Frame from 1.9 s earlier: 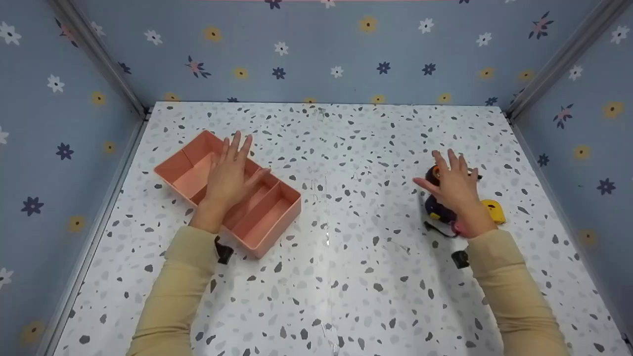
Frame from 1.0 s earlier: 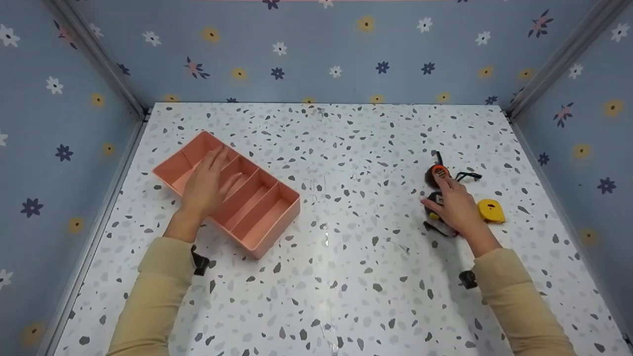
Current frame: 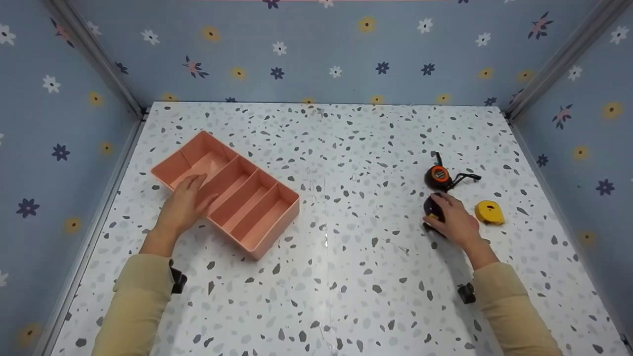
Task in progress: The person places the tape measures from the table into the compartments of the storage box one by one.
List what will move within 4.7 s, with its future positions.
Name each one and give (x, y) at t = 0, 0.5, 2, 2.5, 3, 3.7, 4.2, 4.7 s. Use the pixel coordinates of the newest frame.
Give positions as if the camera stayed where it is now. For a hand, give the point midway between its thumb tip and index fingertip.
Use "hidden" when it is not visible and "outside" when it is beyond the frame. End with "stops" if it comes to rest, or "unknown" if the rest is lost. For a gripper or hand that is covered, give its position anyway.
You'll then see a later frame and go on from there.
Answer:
pink compartment storage box: (231, 194) (231, 194) (230, 195) (236, 195) (247, 195) (262, 194) (271, 193) (281, 193)
left hand: (205, 181) (201, 190) (193, 205) (203, 209) (216, 210) (236, 211) (250, 211) (264, 212)

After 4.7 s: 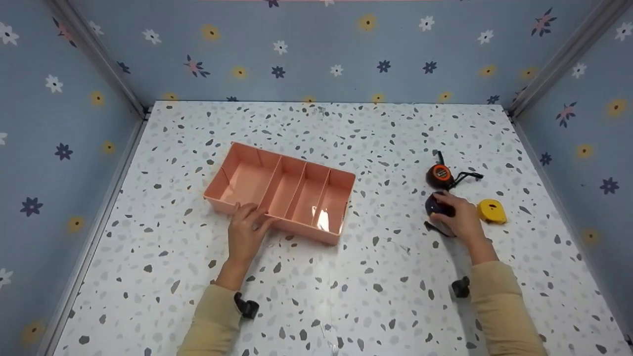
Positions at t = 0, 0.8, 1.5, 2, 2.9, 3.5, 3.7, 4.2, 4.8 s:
pink compartment storage box: (282, 192) (300, 190) (310, 186) (317, 185) (332, 183) (337, 181) stops
left hand: (265, 211) (288, 208) (302, 205) (310, 204) (326, 203) (333, 200) (333, 200) (328, 201) (309, 189)

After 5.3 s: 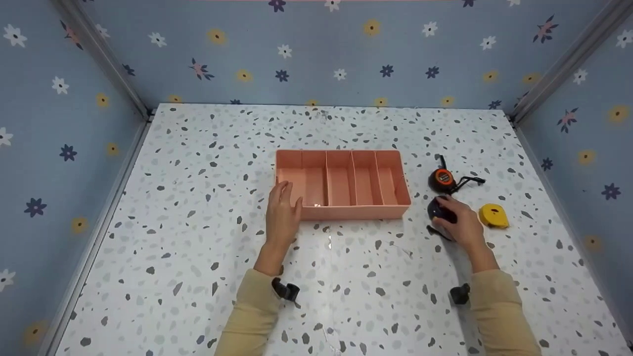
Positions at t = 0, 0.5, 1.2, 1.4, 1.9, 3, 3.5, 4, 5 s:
dark navy tape measure: (440, 210) (440, 210) (440, 210) (440, 210) (440, 209) (435, 214) (434, 214) (427, 210) (387, 198)
left hand: (290, 186) (274, 185) (268, 188) stops
right hand: (427, 203) (429, 203) (427, 201) (426, 201) (425, 201) (421, 205) (419, 207) (412, 203) (373, 192)

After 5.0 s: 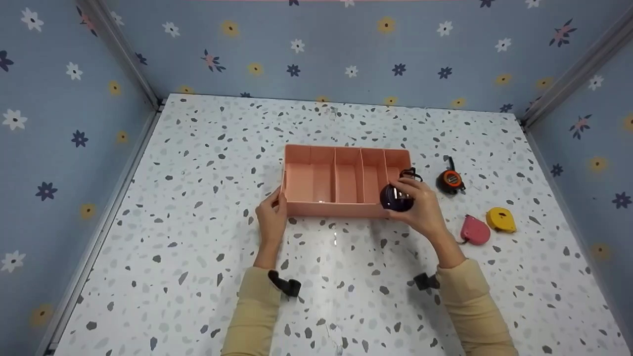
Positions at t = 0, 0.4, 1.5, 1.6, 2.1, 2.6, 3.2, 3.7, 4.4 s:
dark navy tape measure: (396, 197) (381, 195) (347, 186) (344, 185) (330, 182) (313, 181) (306, 181) (303, 181) (301, 182)
right hand: (381, 190) (367, 188) (331, 180) (328, 179) (313, 177) (298, 176) (292, 176) (288, 175) (287, 179)

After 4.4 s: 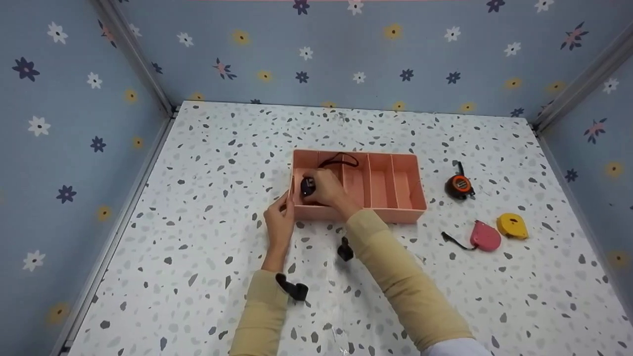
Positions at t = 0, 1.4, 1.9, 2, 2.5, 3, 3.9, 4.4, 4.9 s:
right hand: (295, 183) (297, 186) (299, 183) (299, 182) (301, 180) (306, 180) (329, 178) (350, 178) (369, 178)

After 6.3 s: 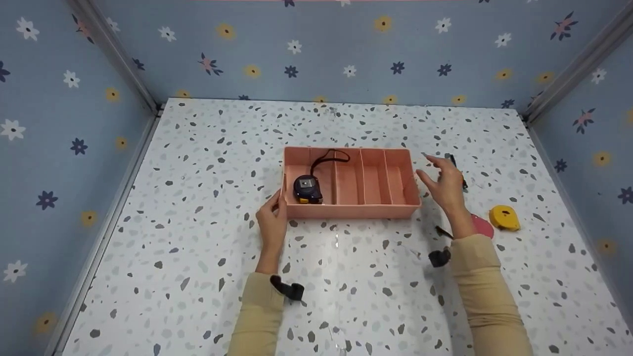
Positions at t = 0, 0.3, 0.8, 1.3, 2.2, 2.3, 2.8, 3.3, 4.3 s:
right hand: (414, 159) (423, 159) (432, 158) (440, 160) (445, 165) (444, 166) (443, 169) stops

